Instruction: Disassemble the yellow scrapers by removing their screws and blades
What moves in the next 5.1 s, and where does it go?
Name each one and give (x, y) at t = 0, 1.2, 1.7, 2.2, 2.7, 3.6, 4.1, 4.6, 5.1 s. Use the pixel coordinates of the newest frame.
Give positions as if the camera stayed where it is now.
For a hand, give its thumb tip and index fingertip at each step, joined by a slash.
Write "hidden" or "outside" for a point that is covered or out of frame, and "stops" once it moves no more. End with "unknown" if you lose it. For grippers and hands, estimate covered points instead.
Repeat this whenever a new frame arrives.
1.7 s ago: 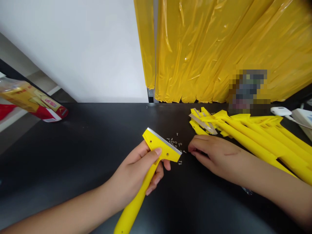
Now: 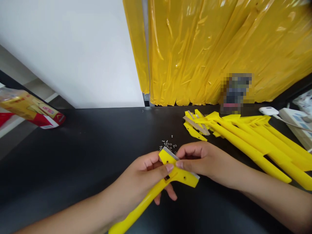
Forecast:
yellow scraper with metal blade: (155, 190) (142, 172) (143, 174) (145, 176) (144, 174) (146, 177) (147, 182) (148, 182) (142, 176)
left hand: (178, 162)/(178, 167) (153, 141)/(158, 148) (155, 143)/(160, 150) (157, 146)/(162, 152) (157, 145)/(161, 150) (161, 151)/(162, 162) (165, 156)/(161, 175) (166, 156)/(165, 171) (161, 151)/(155, 171)
right hand: (173, 164)/(177, 167) (179, 154)/(175, 156) (179, 154)/(179, 158) (178, 151)/(178, 157) (181, 148)/(174, 157) (177, 159)/(176, 163) (173, 159)/(175, 163) (173, 159)/(175, 162) (191, 138)/(188, 130)

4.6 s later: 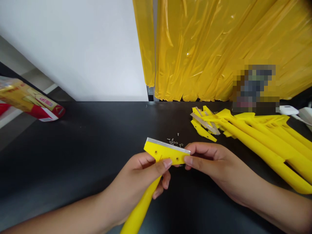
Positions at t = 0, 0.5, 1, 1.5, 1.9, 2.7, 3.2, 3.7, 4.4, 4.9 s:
yellow scraper with metal blade: (153, 186) (147, 179) stops
small screwdriver with red and purple handle: hidden (238, 176) (238, 176) (238, 176) (232, 163) (223, 143) (218, 147) (219, 150) (221, 152) (232, 155)
left hand: (174, 158)/(172, 174) (168, 151)/(161, 174) (167, 149)/(161, 172) (166, 150)/(161, 172) (166, 148)/(161, 169) (165, 148)/(162, 168) (166, 148)/(161, 169) (166, 147)/(162, 168) (167, 149)/(162, 169) (167, 149)/(162, 171)
right hand: (182, 162)/(183, 165) (203, 138)/(198, 128) (192, 154)/(187, 151) unknown

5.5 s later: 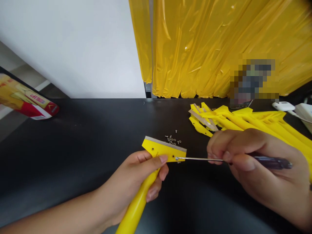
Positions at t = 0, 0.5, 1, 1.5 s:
small screwdriver with red and purple handle: (239, 161) (225, 155) (228, 159) (232, 172)
right hand: (232, 163)/(231, 163) (218, 151)/(220, 157) (214, 159)/(221, 164) (210, 175)/(217, 179)

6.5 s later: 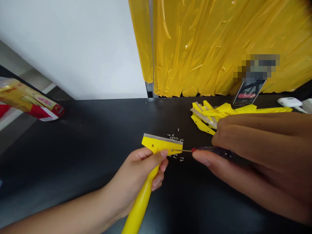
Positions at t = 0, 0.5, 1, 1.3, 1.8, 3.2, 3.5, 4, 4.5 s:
yellow scraper with metal blade: (151, 177) (150, 178) (157, 188) (163, 187) (163, 190) (159, 186) stops
small screwdriver with red and purple handle: (200, 151) (212, 136) (221, 124) (192, 144) (198, 138) (202, 141) (197, 118) (196, 112) (197, 114)
small silver screw: (172, 150) (180, 158) (186, 164) (192, 172) (198, 177) (192, 169) (193, 174) (195, 177) (194, 174)
left hand: (170, 149)/(164, 168) (170, 150)/(165, 168) (172, 153)/(178, 174) (179, 160)/(180, 164) (184, 165)/(190, 181) (175, 156)/(177, 161) (177, 158)/(178, 164) (177, 161)/(179, 168) (177, 157)/(179, 165)

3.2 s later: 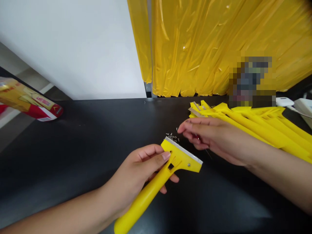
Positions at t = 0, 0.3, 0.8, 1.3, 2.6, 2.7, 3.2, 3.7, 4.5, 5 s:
small screwdriver with red and purple handle: (199, 138) (195, 117) (193, 111) (194, 113) (201, 131) (201, 131) (210, 166) (201, 156) (207, 155) (210, 154)
small silver screw: (189, 165) (191, 170) stops
small silver screw: (176, 129) (176, 129) (176, 129) (179, 132) (172, 152) (172, 153) (172, 154) (171, 155) (173, 155) (174, 156)
left hand: (173, 153)/(175, 159) (175, 155)/(176, 161) (175, 158)/(177, 164) (175, 154)/(177, 162) (173, 152)/(180, 158) (174, 152)/(180, 159) (174, 153)/(179, 160) (176, 155)/(180, 161) (178, 157)/(180, 166) (179, 155)/(179, 165)
right hand: (182, 126)/(180, 134) (195, 99)/(193, 110) (196, 101)/(195, 108) (196, 101)/(195, 110) (209, 118)/(203, 124) (208, 119)/(202, 125) (203, 176)/(203, 176) (212, 170)/(196, 158) unknown

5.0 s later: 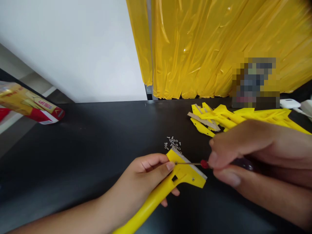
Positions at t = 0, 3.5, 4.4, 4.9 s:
yellow scraper with metal blade: (161, 190) (155, 192) (111, 154) (93, 139)
small screwdriver with red and purple handle: (214, 164) (203, 160) hidden hidden
small silver screw: (193, 179) (186, 164) hidden hidden
small silver screw: (175, 163) (169, 154) hidden hidden
left hand: (181, 162)/(181, 171) (175, 162)/(179, 155) unknown
right hand: (215, 188)/(214, 183) (202, 167)/(202, 165) (214, 121)/(221, 119) (220, 123)/(231, 124)

